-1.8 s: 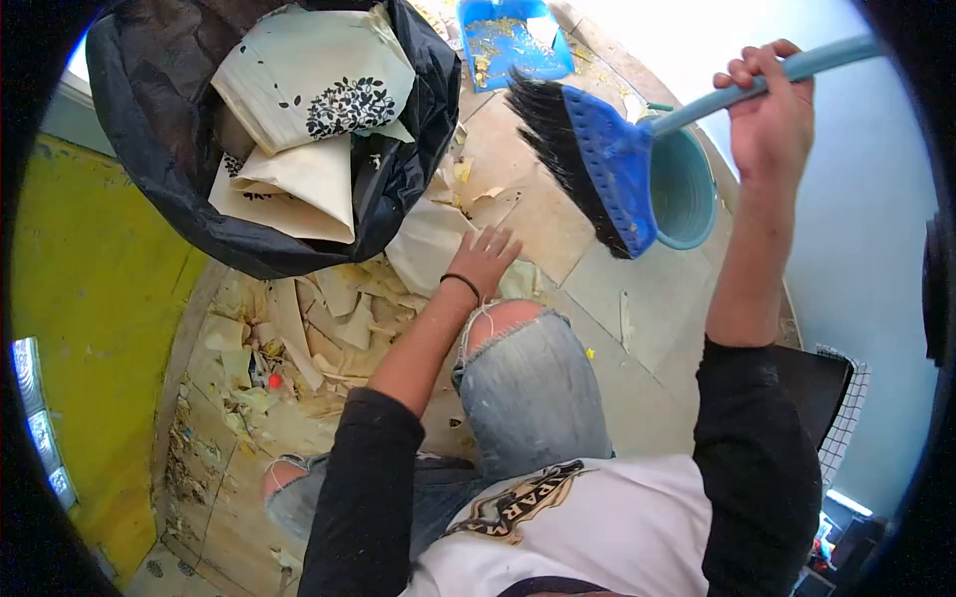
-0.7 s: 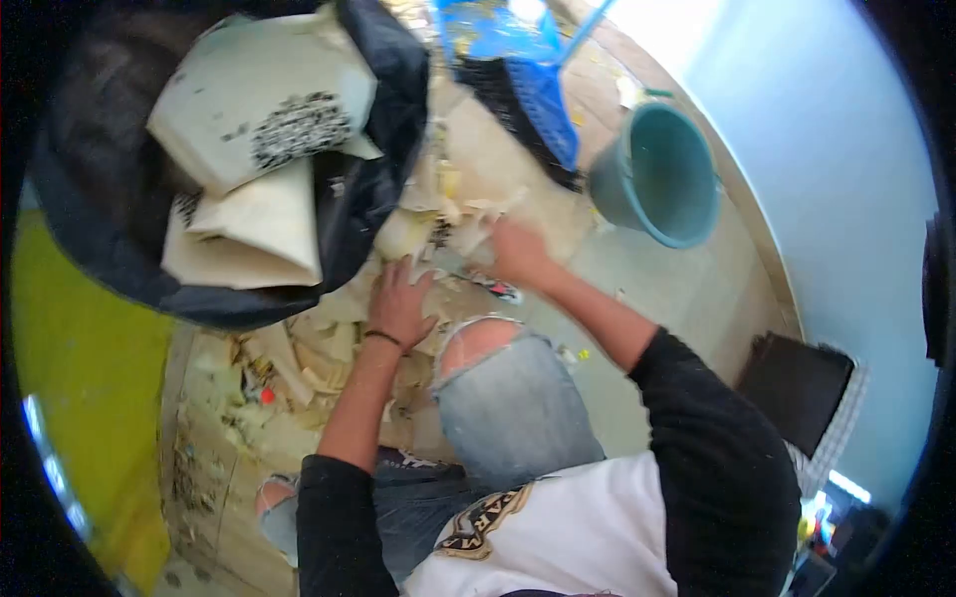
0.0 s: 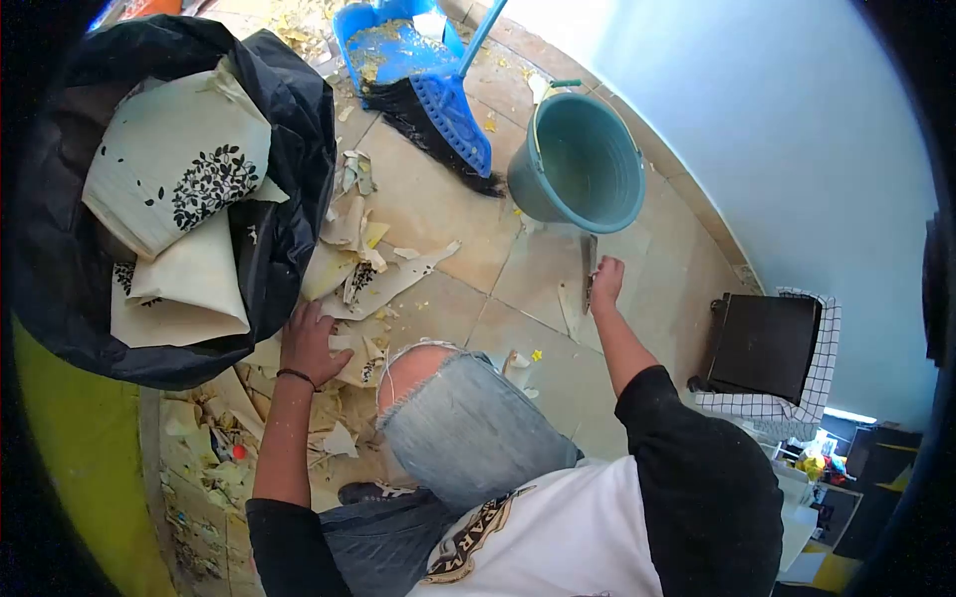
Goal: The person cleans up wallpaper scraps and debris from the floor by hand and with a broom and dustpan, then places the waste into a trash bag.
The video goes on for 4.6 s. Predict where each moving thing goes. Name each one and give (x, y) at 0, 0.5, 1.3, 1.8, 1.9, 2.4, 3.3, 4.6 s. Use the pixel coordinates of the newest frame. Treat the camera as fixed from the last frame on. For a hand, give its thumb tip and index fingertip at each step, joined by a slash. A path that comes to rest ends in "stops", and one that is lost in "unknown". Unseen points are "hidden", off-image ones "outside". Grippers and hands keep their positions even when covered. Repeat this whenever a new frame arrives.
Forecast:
teal plastic bucket: (578, 164) (597, 162) (653, 186) stops
metal scraper with patterned handle: (590, 266) (589, 285) stops
pale yellow wallpaper scrap: hidden hidden (555, 95) (555, 95) (555, 95) (515, 139) hidden (401, 279)
bunch of large wallpaper strips: (336, 321) (336, 321) (336, 321) (336, 321) (336, 321) (336, 321) (285, 344) outside
left hand: (347, 354)/(330, 327) (347, 351)/(329, 321) (345, 341)/(328, 302) (420, 285)/(377, 239) (418, 285)/(377, 240) (415, 281)/(376, 239) (263, 376)/(251, 386) (231, 398)/(217, 389)
right hand: (597, 261)/(613, 263) (612, 208)/(595, 208) (659, 219)/(645, 215) (524, 162)/(536, 145) (524, 126)/(540, 106) (500, 171)/(491, 147) (297, 335)/(280, 289) unknown

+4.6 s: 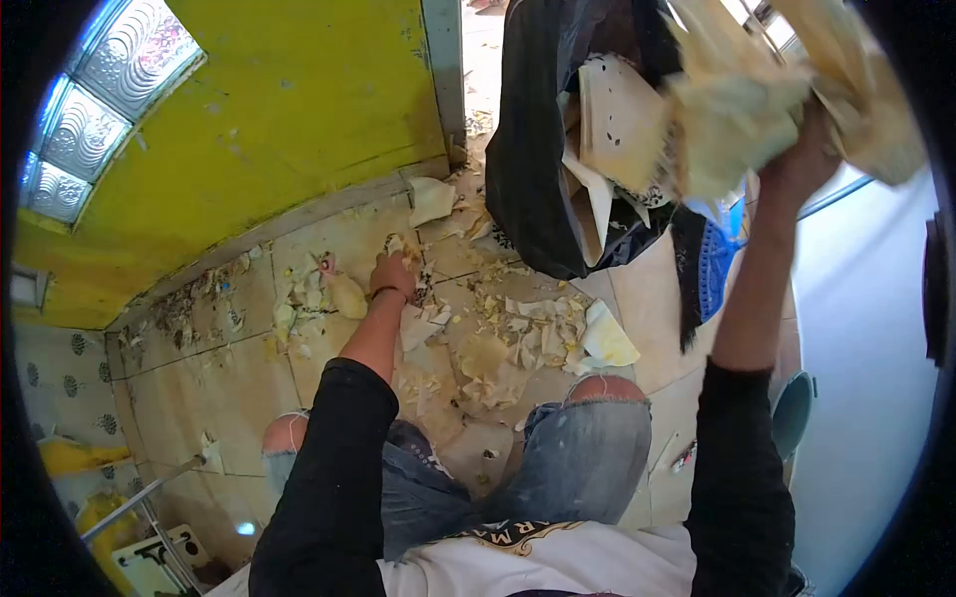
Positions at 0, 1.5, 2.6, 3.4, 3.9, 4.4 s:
black trash bag: (583, 142) (641, 139) hidden (616, 143) (612, 130) (577, 110)
left hand: (406, 280)/(400, 262) (650, 206)/(659, 187) unknown
right hand: (807, 95)/(813, 86) (800, 93)/(782, 91) unknown

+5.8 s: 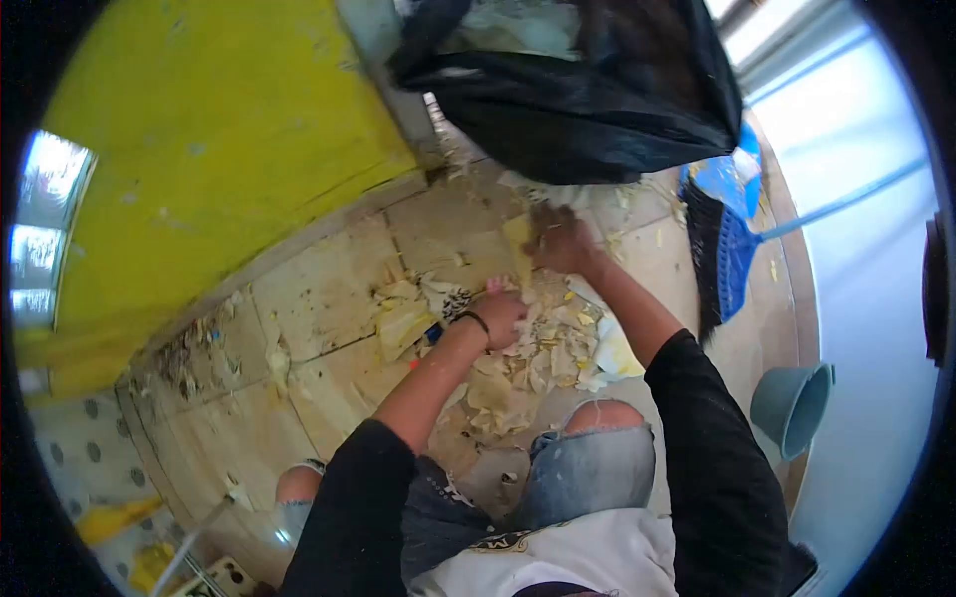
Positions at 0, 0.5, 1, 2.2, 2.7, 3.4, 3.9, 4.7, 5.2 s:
black trash bag: (575, 82) (521, 56) (530, 26) (516, 113) stops
bunch of crumpled wallpaper scraps: (530, 351) (585, 339) (585, 322) (536, 326) (492, 339) (590, 162) (526, 20) (512, 45) hidden
left hand: (513, 333)/(517, 319) (616, 158)/(614, 77) outside (464, 266)/(395, 252) (476, 323)/(481, 323) (420, 292)/(428, 293) (377, 313)/(382, 325) (395, 332)/(393, 333) (326, 321)/(312, 330)
right hand: (528, 248)/(534, 214) (528, 235)/(545, 191) (575, 304)/(572, 277) (595, 330)/(627, 284) (502, 390)/(480, 337) (623, 181)/(645, 101) (528, 62)/(518, 17) (487, 381)/(472, 368) (522, 471)/(505, 469)

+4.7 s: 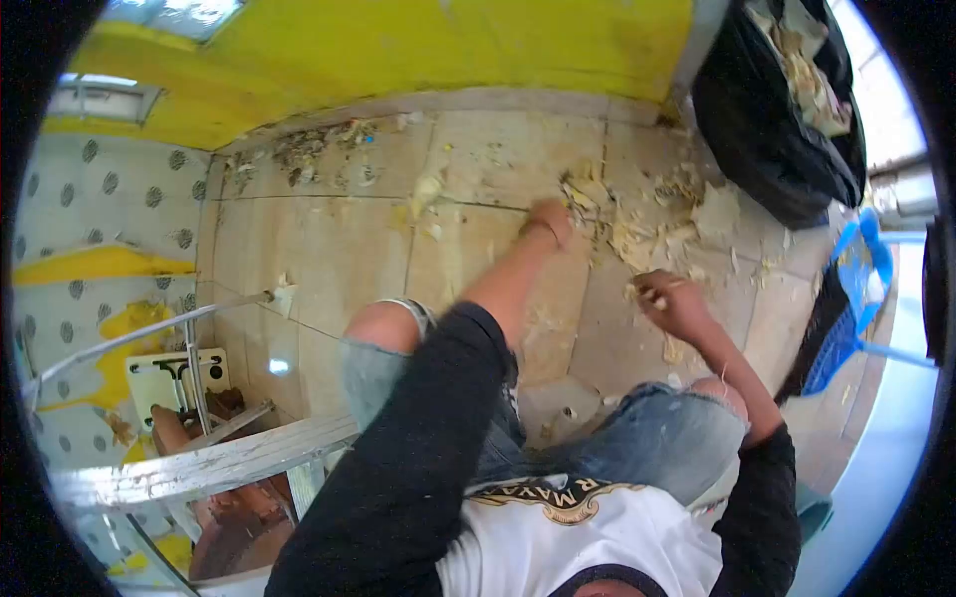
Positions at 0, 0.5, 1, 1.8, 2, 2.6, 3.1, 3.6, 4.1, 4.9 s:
handful of small wallpaper shreds: (650, 231) (650, 231) (650, 231) (614, 266) (604, 255) (566, 242) (571, 235) stops
left hand: (564, 222)/(560, 223) (514, 173)/(495, 174) (724, 380)/(734, 356) (480, 202)/(447, 168) (529, 222)/(513, 184) (469, 152)/(472, 149) (398, 149)/(369, 137) (408, 123)/(394, 113) (342, 152)/(314, 139) (467, 152)/(467, 135)
right hand: (644, 300)/(638, 282) (585, 415)/(573, 404) (638, 359)/(644, 338) (616, 295)/(593, 250) (643, 179)/(649, 140) (546, 226)/(540, 176) (490, 227)/(514, 154) (487, 221)/(510, 149) stops

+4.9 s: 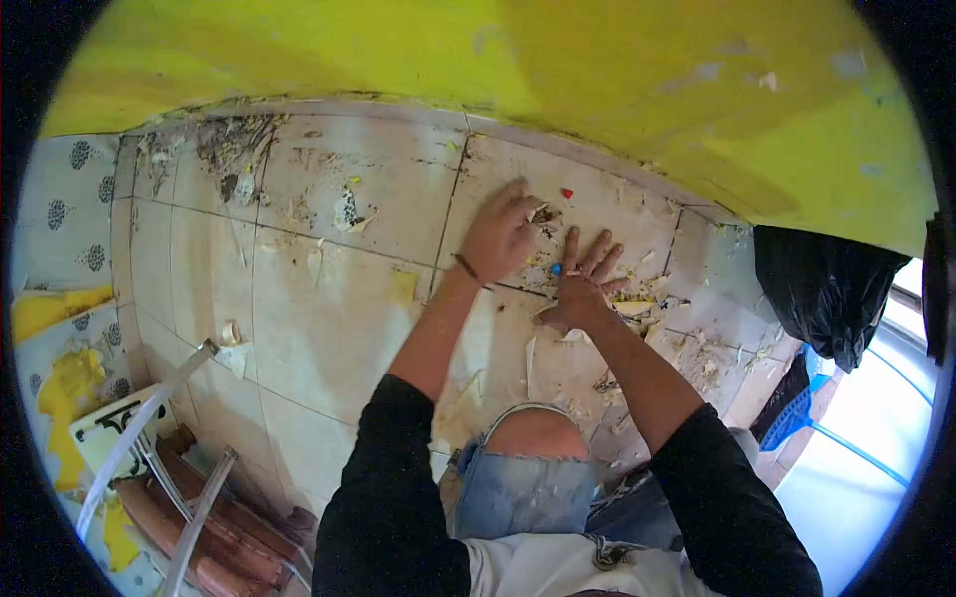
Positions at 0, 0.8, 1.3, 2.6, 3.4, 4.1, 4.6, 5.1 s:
black trash bag: (825, 291) (825, 291) (825, 291) (825, 291) (825, 291) (825, 291) (825, 291) (812, 236)
handful of small wallpaper shreds: (627, 343) (646, 372) (629, 361) (889, 288) (878, 297) hidden hidden hidden
beige wallpaper sheet: (583, 482) (583, 482) (583, 482) (572, 480) (770, 489) hidden (921, 257) (881, 268)
left hand: (530, 232)/(532, 203) (637, 373)/(651, 347) (604, 406)/(598, 365) (554, 463)/(557, 455) (741, 519)/(743, 515) unknown
right hand: (539, 319)/(578, 230) (684, 358)/(709, 316) (651, 393)/(682, 334) (896, 323)/(909, 307) (694, 563)/(694, 555) unknown

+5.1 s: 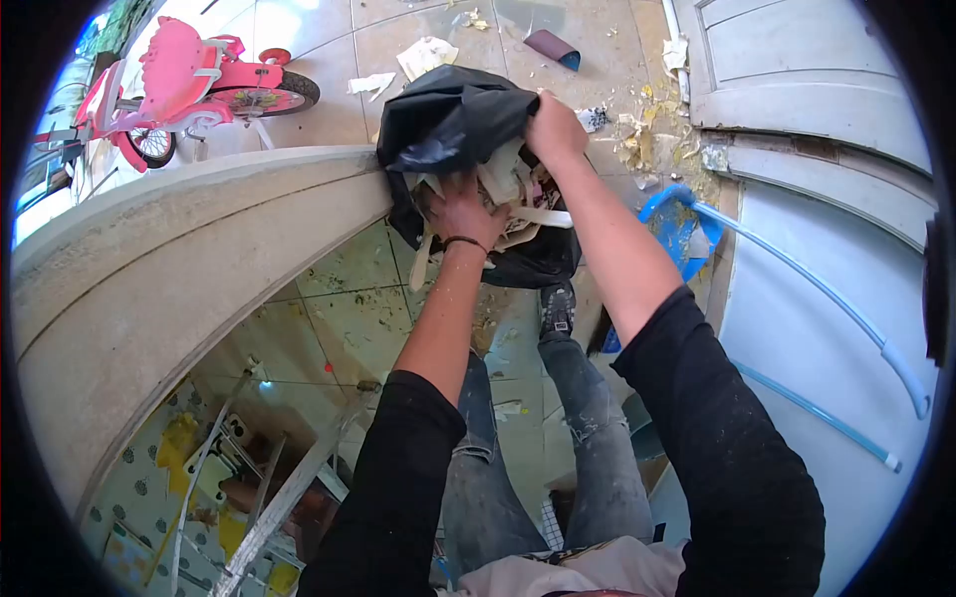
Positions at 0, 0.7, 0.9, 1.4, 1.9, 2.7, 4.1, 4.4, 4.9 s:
blue broom with black bristles: (747, 370) (747, 370) (747, 370) (747, 370) (747, 370) (747, 370) (747, 370) (747, 370) (762, 400)
black trash bag: (478, 172) (569, 163) (583, 178) (629, 196) (830, 169) (895, 170) hidden (889, 125) hidden
left hand: (508, 209)/(473, 164) (540, 236)/(534, 222) (541, 335)/(520, 296) (395, 306)/(405, 288) outside unknown
right hand: (530, 113)/(540, 108) (742, 111)/(726, 91) (790, 141)/(771, 122) (825, 225)/(820, 224) (924, 226)/(916, 226) (908, 203)/(905, 202) unknown

